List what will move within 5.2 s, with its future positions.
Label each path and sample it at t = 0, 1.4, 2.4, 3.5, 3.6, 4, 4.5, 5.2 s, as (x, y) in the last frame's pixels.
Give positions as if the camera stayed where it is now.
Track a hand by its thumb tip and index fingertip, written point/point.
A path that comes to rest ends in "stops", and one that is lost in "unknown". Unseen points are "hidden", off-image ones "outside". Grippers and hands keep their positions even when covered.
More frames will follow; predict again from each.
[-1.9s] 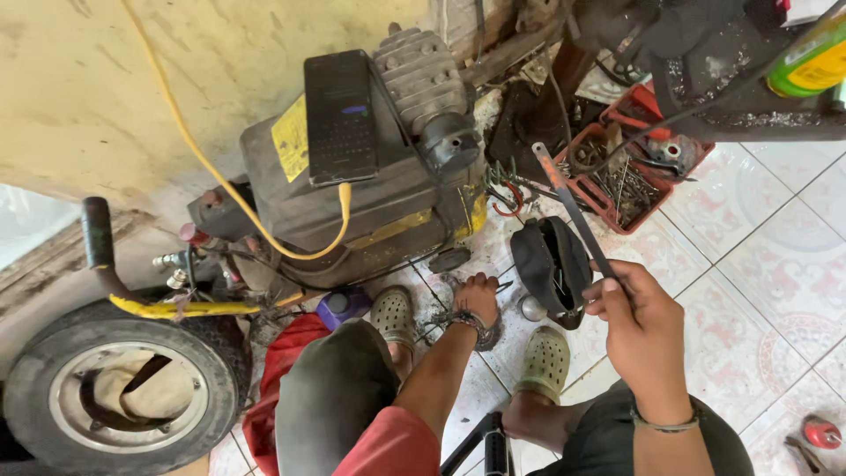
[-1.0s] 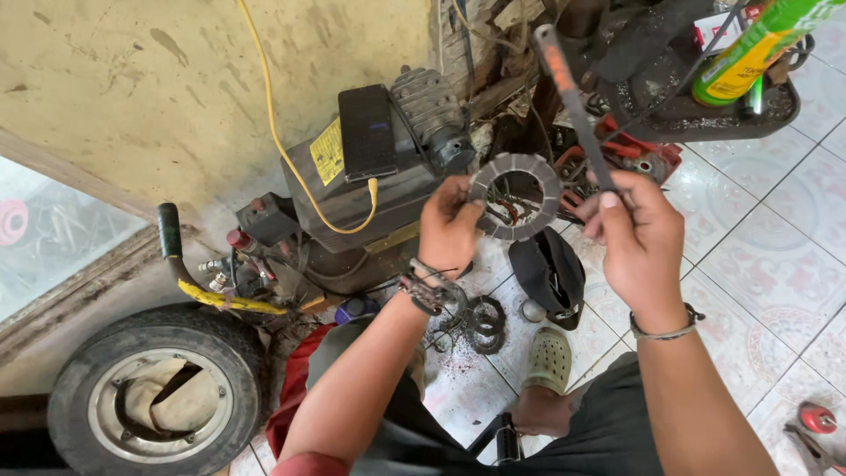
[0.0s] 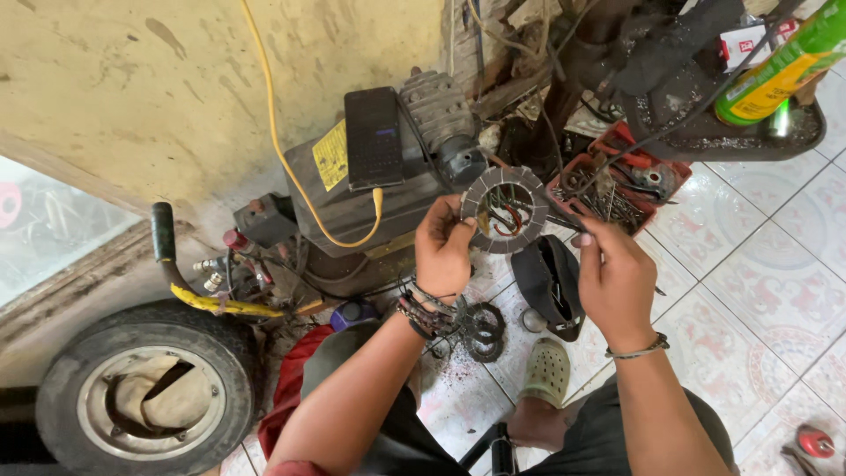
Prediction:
hacksaw blade with orange marking: (560, 208) (546, 188) (588, 186) (573, 196) (568, 194) (589, 182) (572, 194) (575, 211)
ring-shaped clutch friction plate: (504, 209) (493, 217) (518, 217) (514, 227) (518, 232) (523, 215) (498, 206) (520, 225)
left hand: (465, 223)/(471, 213) (454, 221)/(465, 209) (486, 230)/(501, 223) (481, 228)/(496, 228) (486, 232)/(501, 232) (518, 258)/(528, 239) (508, 240)/(512, 228) (522, 255)/(529, 248)
right hand: (591, 234)/(579, 223) (571, 231)/(563, 213) (563, 233)/(561, 238) (568, 236)/(560, 228) (563, 244)/(558, 240) (566, 238)/(562, 234) (563, 237)/(553, 223) (555, 241)/(541, 240)

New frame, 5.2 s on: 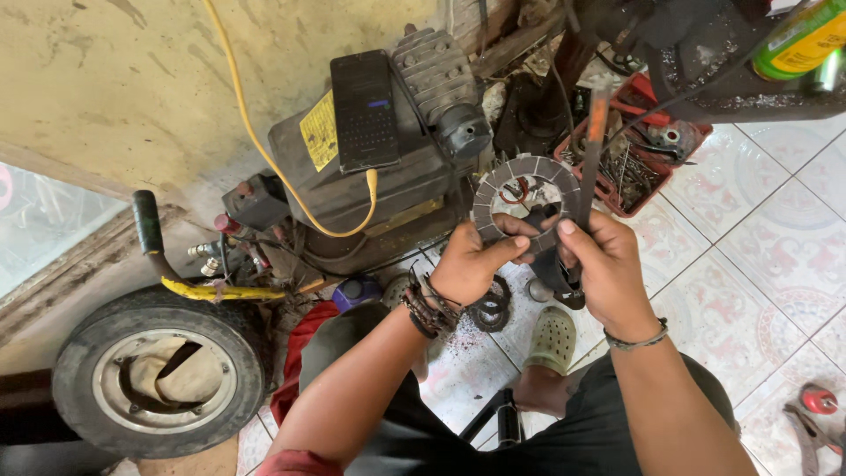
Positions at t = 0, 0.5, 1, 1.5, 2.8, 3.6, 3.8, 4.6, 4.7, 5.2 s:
hacksaw blade with orange marking: (587, 189) (613, 167) (564, 186) (539, 221) (545, 177) (521, 202) stops
ring-shaped clutch friction plate: (526, 205) (535, 187) (502, 168) (508, 172) (526, 141) (497, 140) (495, 136) (495, 139) (490, 137) (499, 142)
left hand: (528, 239)/(536, 230) (539, 238)/(541, 225) (501, 214)/(504, 208) (506, 216)/(507, 211) (515, 198)/(512, 203) (484, 195)/(483, 204) (487, 192)/(488, 198) (482, 198)/(481, 202) stops
right hand: (565, 223)/(549, 221) (569, 217)/(553, 212) (582, 227)/(543, 220) (561, 235)/(530, 240) (585, 240)/(576, 202) (550, 247)/(526, 211) (553, 248)/(526, 212) stops

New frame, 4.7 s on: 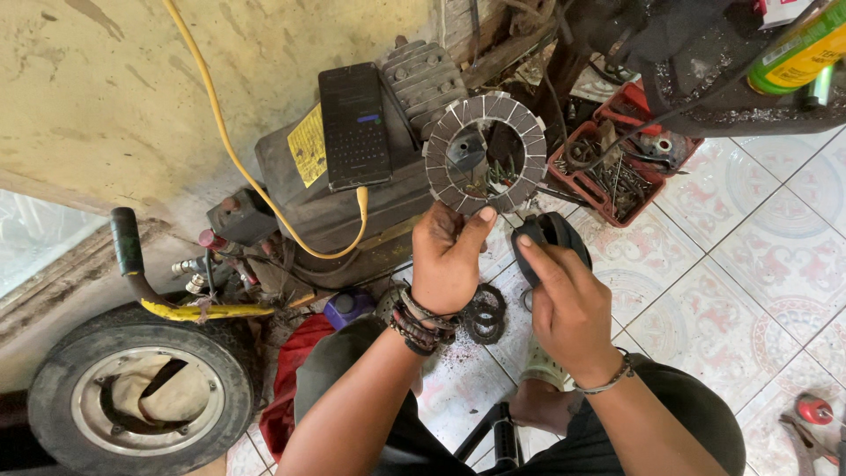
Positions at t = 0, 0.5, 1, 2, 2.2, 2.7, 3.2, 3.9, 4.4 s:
ring-shaped clutch friction plate: (485, 155) (495, 160) (481, 154) (480, 154) (475, 151) (461, 146) (455, 144) (463, 149) (480, 158)
left hand: (481, 214)/(481, 220) (484, 220)/(482, 224) (478, 214)/(476, 219) (482, 211)/(481, 213) (474, 214)/(474, 219) (462, 206)/(464, 212) (457, 206)/(460, 210) (466, 207)/(467, 212) (479, 213)/(481, 215)

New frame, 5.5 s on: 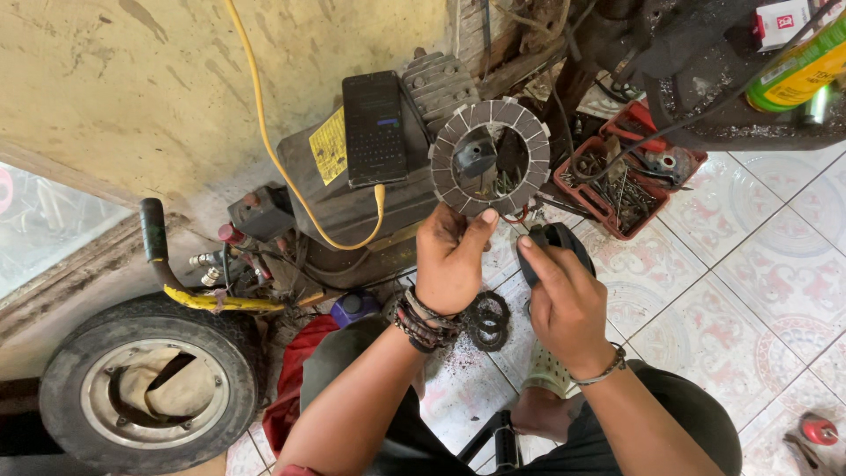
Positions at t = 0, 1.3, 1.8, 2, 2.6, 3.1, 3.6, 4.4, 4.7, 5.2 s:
ring-shaped clutch friction plate: (489, 159) (490, 160) (483, 154) (482, 155) (477, 153) (480, 153) (468, 148) (476, 150) (478, 150) (466, 148)
left hand: (482, 217)/(481, 219) (489, 212)/(487, 217) (480, 209)/(481, 215) (482, 209)/(483, 215) (474, 209)/(476, 216) (482, 208)/(482, 214) (473, 204)/(475, 213) (462, 207)/(474, 217) (467, 207)/(475, 216) (457, 204)/(467, 215)

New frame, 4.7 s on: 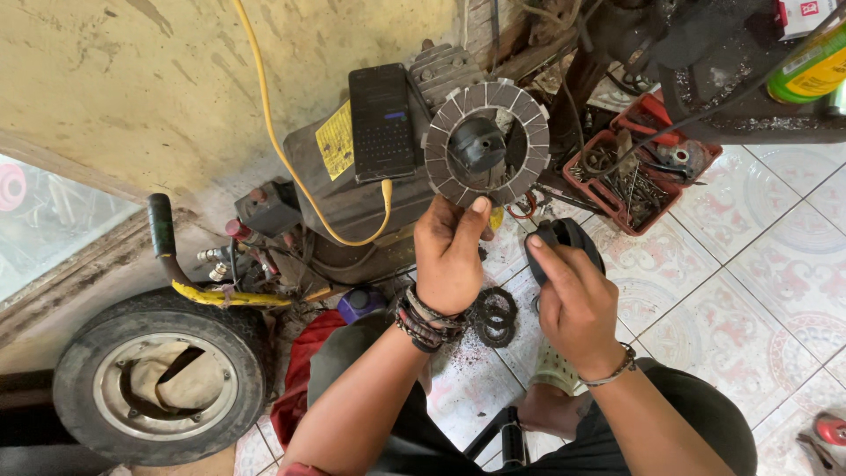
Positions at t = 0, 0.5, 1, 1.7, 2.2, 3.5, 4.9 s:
hacksaw blade with orange marking: (524, 227) (522, 227) (522, 229) (519, 231) (523, 228) (520, 229) (558, 237)
ring-shaped clutch friction plate: (486, 144) (475, 141) (485, 146) (452, 132) (466, 140) (432, 127) (495, 130)
left hand: (475, 203)/(483, 211) (465, 199)/(475, 211) (473, 203)/(483, 213) (452, 193)/(464, 203) (461, 196)/(475, 207) (434, 188)/(446, 201) (493, 190)/(501, 202)
right hand: (561, 270)/(533, 242) (563, 270)/(532, 241) (558, 270)/(530, 242) (562, 272)/(531, 245) (561, 270)/(532, 243) (562, 269)/(531, 243) (597, 281)/(573, 253)

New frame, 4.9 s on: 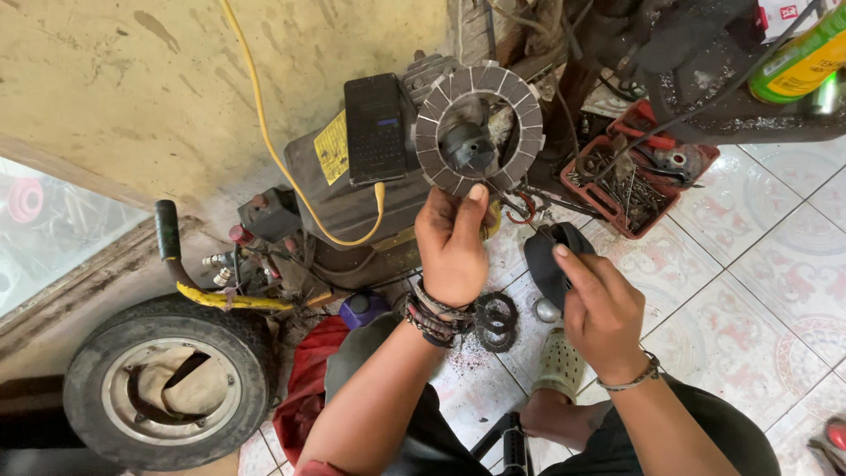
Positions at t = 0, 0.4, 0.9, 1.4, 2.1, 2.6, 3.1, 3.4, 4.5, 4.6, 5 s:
hacksaw blade with orange marking: (546, 235) (527, 222) (530, 223) (536, 220) (536, 228) stops
ring-shaped clutch friction plate: (478, 132) (476, 132) (481, 134) (479, 129) (478, 131) (485, 134) (477, 135) (482, 137) (500, 148) (492, 142) (485, 139)
left hand: (478, 190)/(487, 201) (468, 185)/(479, 195) (469, 189)/(481, 204) (464, 183)/(483, 206) (464, 184)/(482, 205) (467, 188)/(484, 207) (463, 192)/(481, 202) (465, 191)/(485, 206) (485, 198)/(496, 229) (479, 194)/(485, 228) (475, 191)/(482, 224)
right hand: (585, 278)/(560, 251) (565, 266)/(540, 239) (573, 267)/(548, 240) (574, 266)/(555, 238) (573, 267)/(549, 242) stops

